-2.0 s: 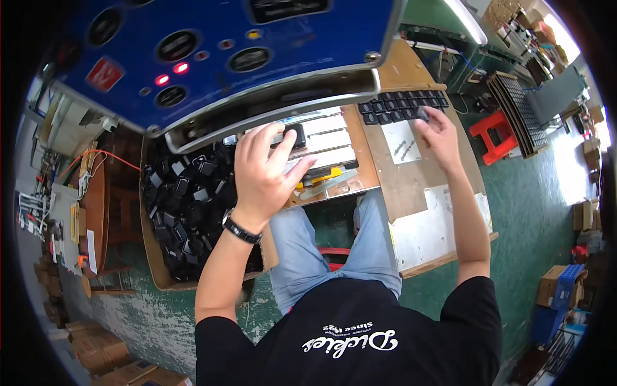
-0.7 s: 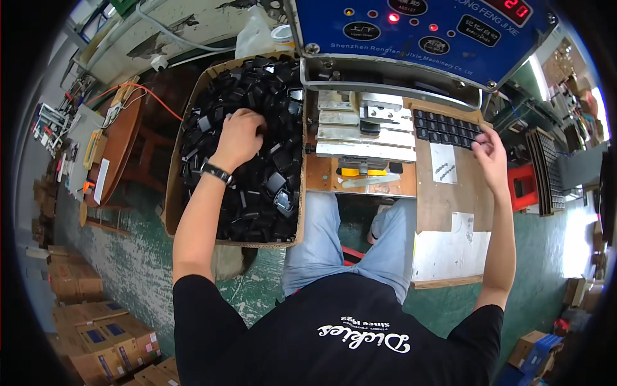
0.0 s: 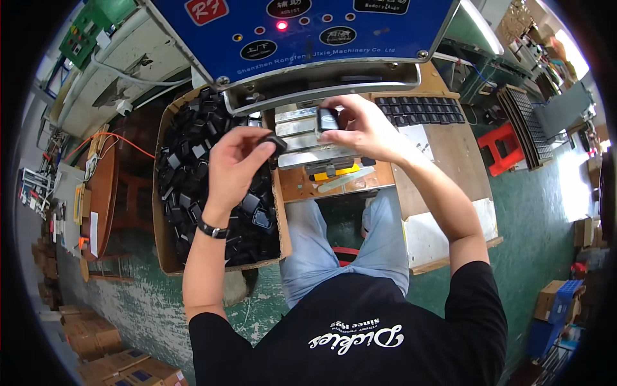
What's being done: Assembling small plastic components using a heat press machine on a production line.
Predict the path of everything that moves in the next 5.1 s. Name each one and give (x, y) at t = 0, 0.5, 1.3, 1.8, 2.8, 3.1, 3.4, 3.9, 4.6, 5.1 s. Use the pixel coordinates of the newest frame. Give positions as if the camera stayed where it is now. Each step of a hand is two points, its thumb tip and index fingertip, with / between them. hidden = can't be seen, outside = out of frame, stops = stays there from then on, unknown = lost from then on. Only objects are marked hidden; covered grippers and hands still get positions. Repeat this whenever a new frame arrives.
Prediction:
small black plastic shell: (328, 120) (406, 140) (391, 131) stops
small black plastic shell: (273, 145) (321, 122) (327, 128) (327, 128) (413, 132) (416, 131) (404, 129) stops
small black plastic shell: hidden hidden hidden (230, 158) (325, 128) (325, 128) (325, 128) (325, 128) (409, 112) (420, 130)
small black plastic shell: hidden hidden hidden hidden hidden hidden hidden (230, 159) (325, 126) (326, 128)
left hand: (270, 149)/(266, 130) (322, 129)/(318, 111) (212, 162)/(217, 156) (229, 167)/(230, 155) (279, 171)/(269, 152) (202, 172)/(196, 165) (204, 174)/(199, 168) (230, 169)/(226, 163) (322, 123)/(323, 113) (274, 185)/(269, 171)
right hand: (331, 137)/(331, 110) (398, 146)/(410, 138) (404, 142)/(416, 137) (359, 141)/(359, 126) (414, 142)/(414, 140) (414, 135)/(416, 128) (413, 137)/(414, 130) (358, 128)/(351, 115) (401, 127)/(406, 110) (423, 141)/(421, 135)

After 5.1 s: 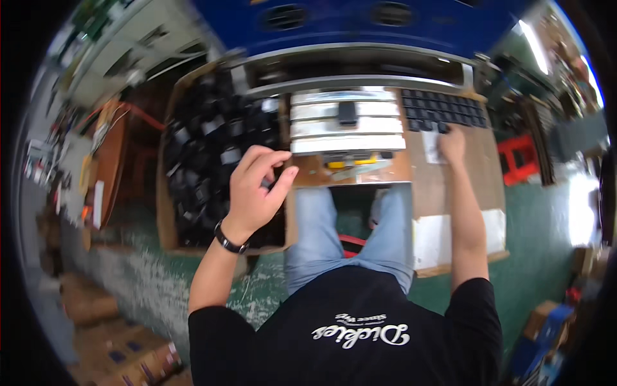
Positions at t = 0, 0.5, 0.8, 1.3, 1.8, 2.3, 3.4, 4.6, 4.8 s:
small black plastic shell: (347, 113) (347, 113) (347, 113) (346, 112) (450, 128) stops
small black plastic shell: hidden hidden (241, 142) (270, 128) (345, 113) (346, 113) (346, 113) (463, 129) (460, 127)
small black plastic shell: hidden hidden hidden hidden hidden hidden (234, 136) (347, 115) (347, 115)
left hand: (286, 171)/(283, 156) (236, 136)/(236, 125) (241, 151)/(243, 135) (272, 134)/(277, 118) (340, 110)/(339, 102) (270, 158)/(270, 143) (233, 146)/(237, 136) (275, 161)/(272, 146) (231, 144)/(230, 134)
right hand: (444, 139)/(442, 133) (444, 135)/(450, 125) (433, 124)/(435, 105) (353, 125)/(352, 97) (441, 132)/(445, 123) (452, 136)/(453, 128) (386, 131)/(383, 104) (459, 134)/(460, 132) (459, 135)/(460, 131)

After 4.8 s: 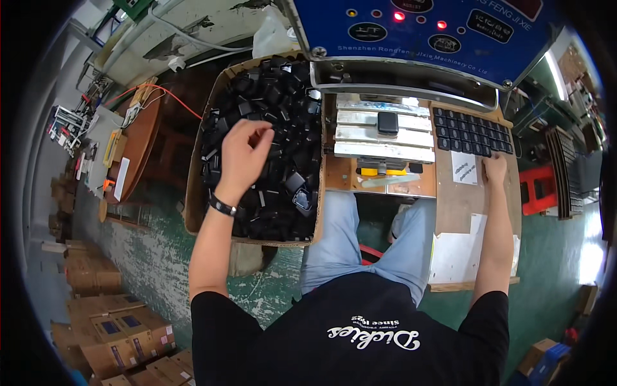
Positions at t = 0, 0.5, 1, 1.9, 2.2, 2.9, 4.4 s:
small black plastic shell: (388, 123) (388, 123) (388, 124) (501, 171) (496, 156) hidden (494, 153)
small black plastic shell: hidden hidden (317, 120) (390, 123) (387, 125) (387, 125) (503, 156)
left hand: (273, 137)/(273, 127) (267, 121)/(267, 114) (314, 117)/(315, 115) (390, 168)/(393, 129) (333, 181)/(332, 156) (288, 121)/(273, 121) (269, 121)/(265, 105)
right hand: (485, 159)/(486, 156) (476, 144)/(477, 132) (387, 134)/(393, 110) (500, 177)/(501, 177) (492, 159)/(495, 162) (486, 150)/(488, 139) (498, 156)/(499, 155)

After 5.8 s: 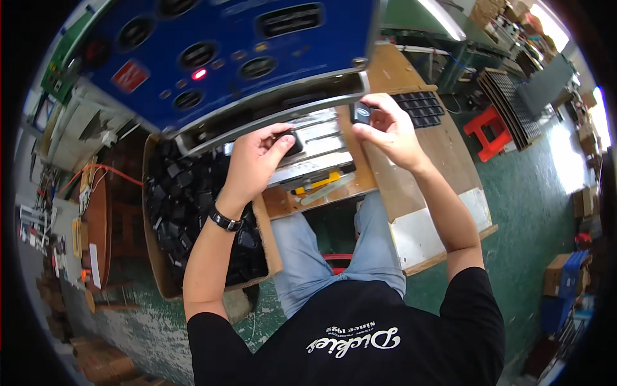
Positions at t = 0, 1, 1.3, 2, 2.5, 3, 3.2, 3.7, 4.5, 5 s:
small black plastic shell: (362, 114) (447, 119) (446, 119) (440, 121) (440, 121) hidden hidden hidden hidden hidden
small black plastic shell: (291, 143) (296, 143) (296, 143) (294, 141) (387, 138) (374, 140) (377, 142) (372, 143) stops
small black plastic shell: hidden hidden (201, 201) (251, 158) (295, 141) (299, 141) (299, 141) (299, 141) (358, 113) (394, 144)
small black plastic shell: hidden hidden hidden hidden hidden hidden hidden (200, 203) (293, 141) (293, 142)
left hand: (285, 147)/(288, 137) (184, 197)/(187, 188) (195, 202)/(202, 192) (241, 163)/(244, 150) (293, 139)/(293, 122) (173, 195)/(167, 186) (175, 205)/(174, 197) (206, 207)/(208, 196) (288, 139)/(289, 132) (252, 184)/(240, 162)
right hand: (357, 130)/(357, 104) (441, 124)/(442, 118) (433, 119)/(430, 106) (300, 150)/(295, 123) (376, 143)/(384, 139) (368, 146)/(385, 142) (369, 144)/(387, 142) (357, 133)/(365, 127) (356, 132)/(360, 111) (397, 152)/(399, 145)

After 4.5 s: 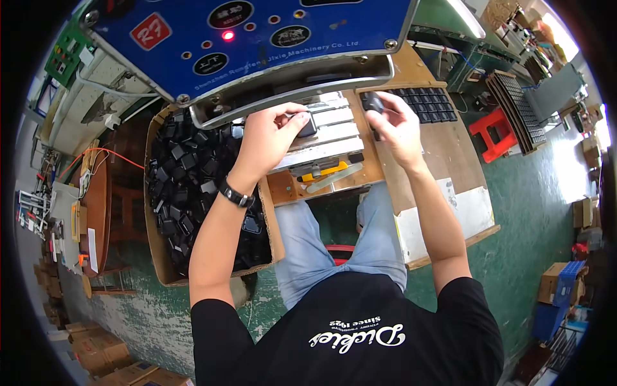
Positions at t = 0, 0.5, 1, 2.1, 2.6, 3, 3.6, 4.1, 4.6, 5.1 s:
small black plastic shell: (372, 102) (402, 137) (393, 132) stops
small black plastic shell: (305, 125) (305, 126) (305, 126) (305, 125) (416, 123) (418, 137) (405, 130) stops
small black plastic shell: hidden hidden hidden (219, 159) (303, 127) (305, 128) (305, 128) (305, 128) (322, 112) (429, 137)
small black plastic shell: hidden hidden hidden hidden hidden hidden hidden (200, 175) (274, 136) (302, 127)
left hand: (299, 124)/(300, 117) (261, 168)/(249, 144) (208, 176)/(210, 169) (223, 165)/(221, 150) (298, 128)/(297, 112) (255, 167)/(248, 145) (197, 193)/(197, 179) (208, 185)/(203, 176) (273, 140)/(276, 125) (303, 118)/(304, 118)
right hand: (369, 121)/(373, 101) (405, 145)/(407, 139) (405, 143)/(408, 136) (308, 147)/(306, 121) (411, 136)/(415, 121) (420, 148)/(421, 143) (415, 139)/(420, 132) (381, 126)/(377, 106) (321, 137)/(318, 104) (424, 143)/(428, 135)

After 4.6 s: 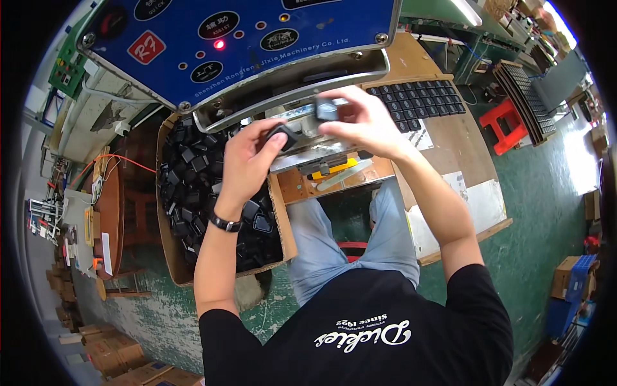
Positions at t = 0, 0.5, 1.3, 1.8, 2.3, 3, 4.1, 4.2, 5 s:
small black plastic shell: (327, 110) (438, 131) (426, 123) stops
small black plastic shell: (281, 136) (308, 126) (318, 126) (318, 126) (343, 99) (442, 126) (433, 121) stops
small black plastic shell: hidden hidden (222, 186) (210, 173) (280, 141) (311, 126) (311, 126) (311, 126) (445, 120)
small black plastic shell: hidden hidden hidden hidden hidden hidden (211, 185) (212, 184) (308, 128)
left hand: (280, 140)/(282, 125) (308, 117)/(310, 117) (228, 186)/(225, 178) (212, 179)/(213, 171) (272, 141)/(278, 126) (233, 174)/(227, 161) (219, 183)/(216, 165) (223, 181)/(221, 162) (307, 126)/(309, 122)
right hand: (327, 135)/(323, 103) (433, 137)/(437, 129) (433, 130)/(435, 121) (367, 125)/(360, 100) (340, 123)/(339, 94) (441, 133)/(444, 129) (341, 135)/(337, 111) (337, 138)/(334, 112) (440, 126)/(444, 119)

